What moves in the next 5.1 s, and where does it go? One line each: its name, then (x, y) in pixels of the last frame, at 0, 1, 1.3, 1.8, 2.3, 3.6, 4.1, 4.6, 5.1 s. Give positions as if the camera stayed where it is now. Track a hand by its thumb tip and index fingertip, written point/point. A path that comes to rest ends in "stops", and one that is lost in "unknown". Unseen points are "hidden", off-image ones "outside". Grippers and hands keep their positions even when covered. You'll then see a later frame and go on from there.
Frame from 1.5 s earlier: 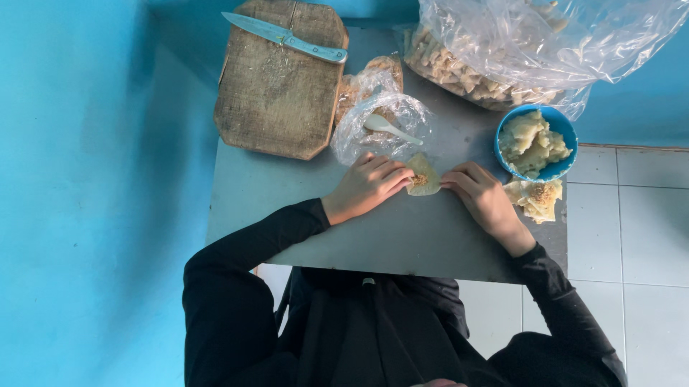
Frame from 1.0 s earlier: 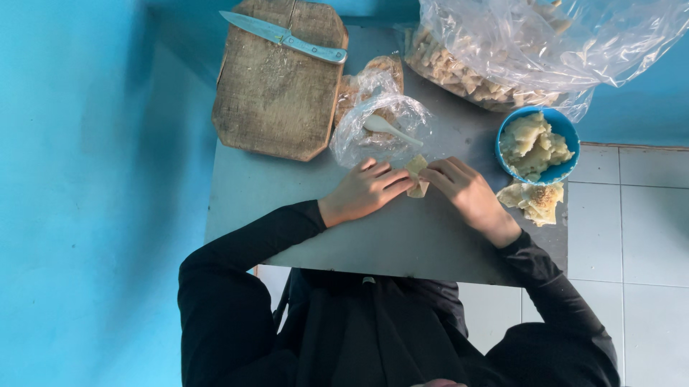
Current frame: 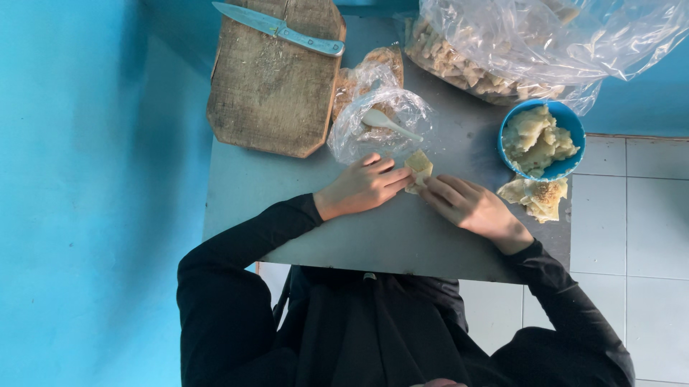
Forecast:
small filled pastry wrapper: (418, 172) (419, 167) (418, 168) (419, 166) (418, 165) (418, 162) (417, 158) (415, 152) (438, 164)
left hand: (394, 188)/(408, 176) (412, 177)/(411, 162) (407, 178)/(408, 172) (406, 181)/(406, 171) (410, 168)/(405, 166) (405, 169)/(402, 159) (410, 163)/(409, 153) (388, 200)/(398, 186) (387, 217)/(398, 206)
right hand: (444, 201)/(423, 187) (431, 179)/(434, 168) (435, 182)/(427, 170) (428, 188)/(427, 173) (433, 167)/(431, 159) (427, 177)/(426, 160) (427, 166)/(421, 154) (423, 163)/(426, 145) (448, 171)/(453, 163)

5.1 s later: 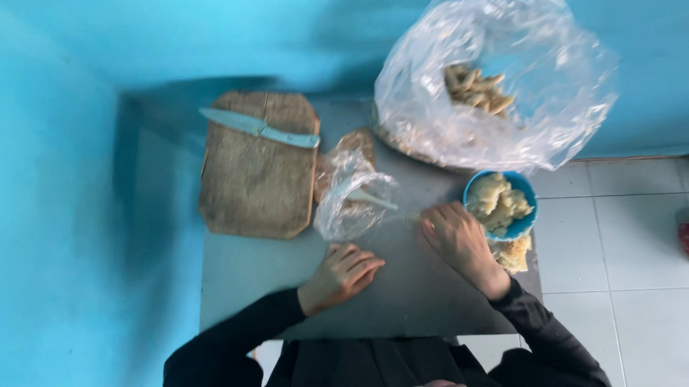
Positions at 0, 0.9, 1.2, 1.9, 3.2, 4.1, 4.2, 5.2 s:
wooden cutting board: (259, 164) (259, 164) (259, 164) (261, 158) (314, 250) (372, 259) (373, 259) (366, 272)
metal kitchen knife: (261, 129) (261, 129) (261, 129) (261, 129) (353, 198) (433, 251) (434, 252) (441, 268)
small clear plastic bag of filling with a spoon: (353, 191) (353, 191) (353, 191) (354, 169) (340, 166) stops
left hand: (372, 272)/(381, 262) (376, 275)/(383, 267) (369, 266)/(373, 257) (274, 202)/(261, 188) (266, 278)/(258, 228) (308, 246)/(315, 226) (309, 241)/(313, 223) (251, 151)/(246, 150)
right hand: (424, 225)/(427, 217) (530, 122)/(535, 106) (405, 197)/(403, 184) (338, 202)/(331, 175) (397, 226)/(402, 202) (430, 247)/(446, 237) (432, 249)/(446, 238) (445, 251)/(449, 240)

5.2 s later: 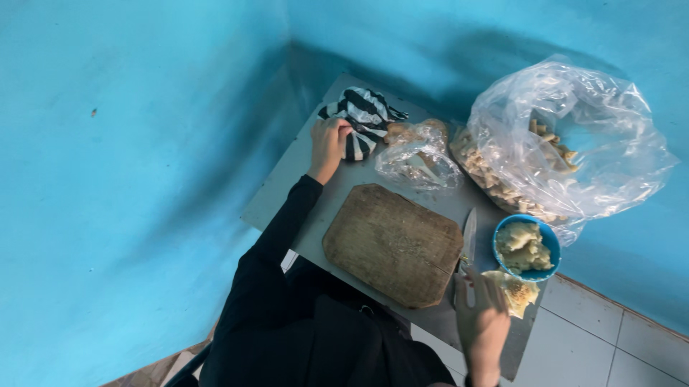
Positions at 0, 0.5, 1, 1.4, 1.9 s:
black-and-white striped plastic bag: (361, 121) (360, 123) (355, 122) (369, 114) (368, 93)
left hand: (355, 121)/(352, 118) (363, 166)/(362, 162) (292, 86)/(285, 67) (377, 116)/(382, 107) (318, 40)/(357, 65)
right hand: (460, 278)/(467, 272) (381, 158)/(415, 116) (403, 104)/(397, 75) (412, 92)/(406, 44) (379, 133)/(360, 108)

